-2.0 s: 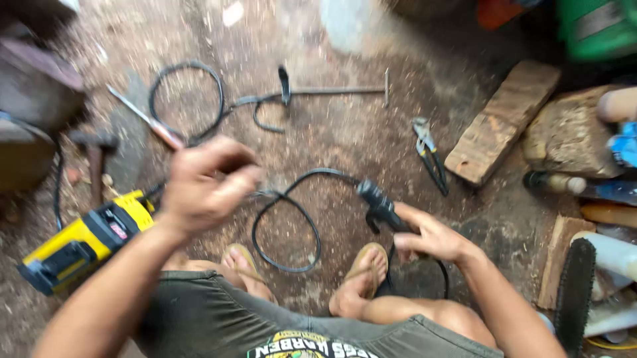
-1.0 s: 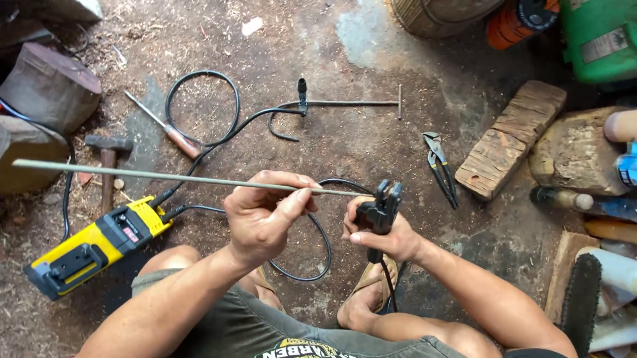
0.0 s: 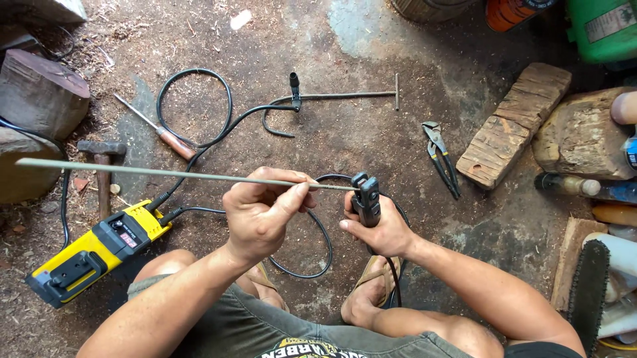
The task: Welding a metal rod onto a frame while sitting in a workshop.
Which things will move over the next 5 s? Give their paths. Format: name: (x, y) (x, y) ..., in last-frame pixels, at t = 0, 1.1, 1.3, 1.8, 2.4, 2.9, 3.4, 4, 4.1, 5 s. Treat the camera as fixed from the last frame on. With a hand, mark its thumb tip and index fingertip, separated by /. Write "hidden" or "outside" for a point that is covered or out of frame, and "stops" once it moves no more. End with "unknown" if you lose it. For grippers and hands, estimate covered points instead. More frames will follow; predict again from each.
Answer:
black electrode holder: (367, 202) (370, 216) (377, 221) (513, 164) (490, 190) (458, 183) (411, 158) (405, 148) stops
thin grey welding electrode: (187, 175) (232, 176) (239, 179) (456, 81) (367, 113) (397, 116) (360, 106) (356, 100) stops
long hooked metal rod: (332, 95) (332, 95) (332, 95) (332, 95) (332, 95) (332, 95) (353, 75) (360, 70) stops
left hand: (300, 187)/(303, 181) (274, 186)/(281, 188) (285, 188)/(302, 190) (296, 143)/(301, 135) (329, 129)/(345, 83) (293, 96)/(286, 73) (303, 105)/(299, 97) (309, 101)/(299, 102) stops
right hand: (341, 226)/(351, 219) (368, 245)/(373, 184) (379, 252)/(372, 202) (487, 200)/(523, 159) (482, 225)/(510, 173) (459, 206)/(482, 172) (411, 177)/(424, 145) (403, 167)/(414, 134) stops

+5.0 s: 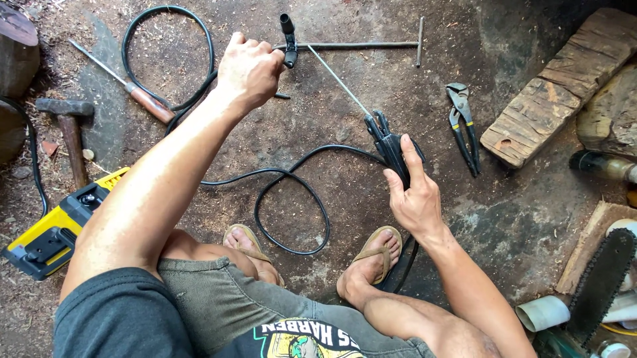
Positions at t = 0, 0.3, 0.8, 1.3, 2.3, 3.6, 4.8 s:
black electrode holder: (392, 149) (391, 147) (398, 144) (392, 144) (401, 141) (508, 159) (503, 150)
thin grey welding electrode: (338, 81) (338, 81) (342, 76) (339, 77) (339, 72) (472, 78) (460, 73)
long hooked metal rod: (336, 46) (337, 47) (336, 48) (338, 49) (336, 51) (349, 49) (344, 49)
right hand: (387, 171)/(408, 134) (387, 170)/(406, 132) (396, 169)/(417, 130) (391, 169)/(410, 130) (394, 163)/(412, 118) (504, 182)/(544, 153) (495, 173)/(533, 142)

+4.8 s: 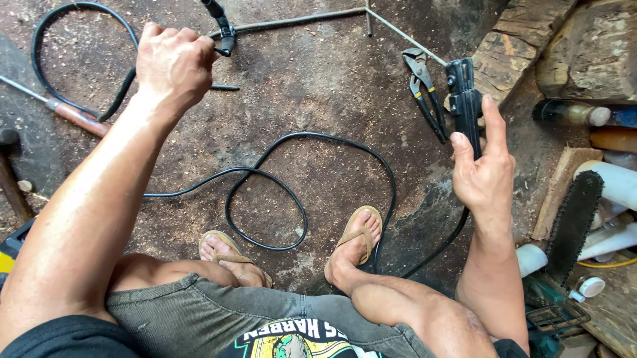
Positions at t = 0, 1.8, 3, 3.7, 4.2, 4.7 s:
black electrode holder: (465, 107) (457, 177) hidden (475, 269) stops
thin grey welding electrode: (406, 37) (366, 117) outside stops
black-handled ground clamp: (223, 28) hidden (313, 176) (313, 149) (321, 119) (317, 114)
long hooked metal rod: (281, 23) hidden (512, 159) (478, 128) (356, 112) (417, 108)
right hand: (457, 136)/(491, 99) (457, 184)/(455, 163) (463, 159)/(422, 177) (372, 141)/(392, 123) (365, 115)/(386, 122) (383, 91)/(403, 104)

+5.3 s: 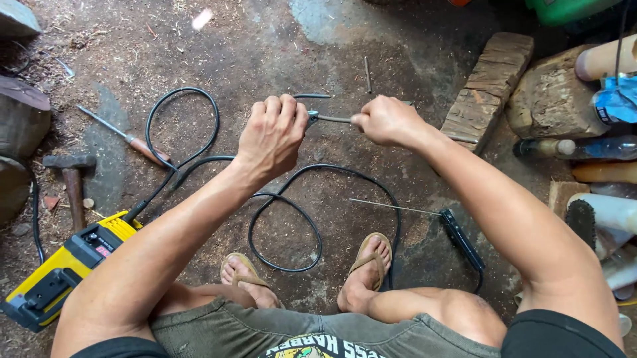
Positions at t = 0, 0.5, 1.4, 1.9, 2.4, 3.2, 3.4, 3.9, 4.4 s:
black-handled ground clamp: (312, 116) (298, 148) (219, 113) (217, 76) (231, 93) stops
long hooked metal rod: (343, 120) (350, 145) (257, 111) (286, 94) (269, 108) (267, 116) (268, 115) (270, 116) (277, 98)
short metal rod: (367, 75) (367, 75) (367, 75) (348, 70) (347, 78) (341, 91) (341, 93) (343, 99) (343, 101)
left hand: (289, 127)/(291, 102) (276, 154)/(277, 136) (200, 118)/(198, 106) (264, 97)/(265, 87) (309, 104)/(310, 105) (307, 112)/(309, 112) (310, 112)/(311, 110) (315, 111)/(312, 110) (307, 126)/(304, 107)
right hand: (353, 119)/(367, 130) (349, 145)/(359, 153) (260, 114)/(269, 109) (350, 98)/(355, 88) (346, 100)/(349, 93) (341, 111)/(344, 105) (341, 110)/(344, 105) (343, 105)/(344, 105) (343, 104)/(344, 105)

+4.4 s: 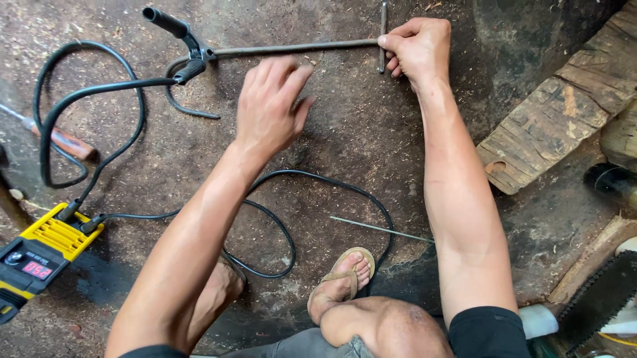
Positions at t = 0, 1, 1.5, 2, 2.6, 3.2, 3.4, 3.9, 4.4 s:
black electrode holder: hidden (457, 285) outside outside outside outside outside stops
thin grey welding electrode: (383, 230) (388, 200) (500, 199) (405, 179) (387, 169) stops
short metal rod: (383, 38) (391, 11) stops
left hand: (309, 97)/(306, 69) outside/(300, 323) outside unknown
right hand: (382, 37)/(385, 37) (435, 276)/(454, 271) (459, 345)/(485, 331) (411, 305)/(445, 300) (397, 287)/(423, 277) (396, 283)/(422, 272) stops

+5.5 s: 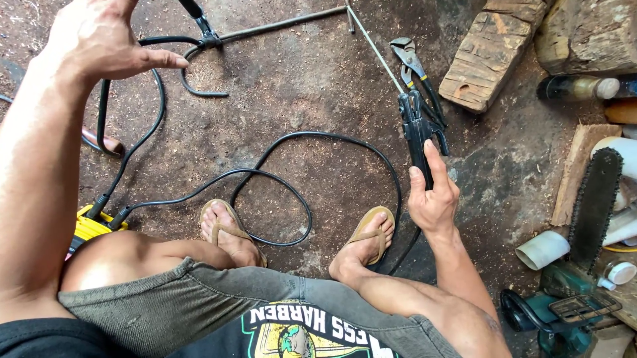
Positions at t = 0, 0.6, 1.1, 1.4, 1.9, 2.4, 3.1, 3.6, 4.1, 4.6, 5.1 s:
black electrode holder: (419, 134) (420, 134) (424, 131) (416, 135) (432, 136) (394, 137) (451, 113) (328, 132) (517, 90) (452, 93) (455, 105)
thin grey welding electrode: (375, 51) (390, 73) (379, 49) (374, 52) (382, 55) (364, 62) (380, 45) (330, 52) (412, 34) (375, 24) (378, 34)
black-handled ground clamp: (203, 28) (203, 28) (203, 28) (203, 28) (202, 35) (200, 37) (194, 41) (195, 39) (205, 46) (198, 39) (215, 59)
long hooked metal rod: (266, 28) (266, 28) (266, 28) (266, 28) (265, 36) (263, 41) (257, 39) (253, 37) (274, 40) (257, 38) (265, 38)
left hand: (182, 69)/outside (178, 62)/outside (177, 61)/outside (193, 67)/outside (198, 59)/(188, 53) (182, 42)/(187, 53) (185, 50)/(182, 69) (195, 53)/(187, 70) (179, 45)/(182, 70) (199, 60)/(199, 52) (198, 40)/(180, 24)
right hand: (414, 167)/(430, 142) (414, 166)/(430, 141) (419, 166)/(435, 141) (416, 168)/(429, 143) (427, 171)/(443, 143) (396, 185)/(399, 152) (458, 145)/(461, 118) (338, 182)/(336, 138) (535, 118)/(536, 83) (450, 127)/(473, 100) (455, 136)/(481, 105)

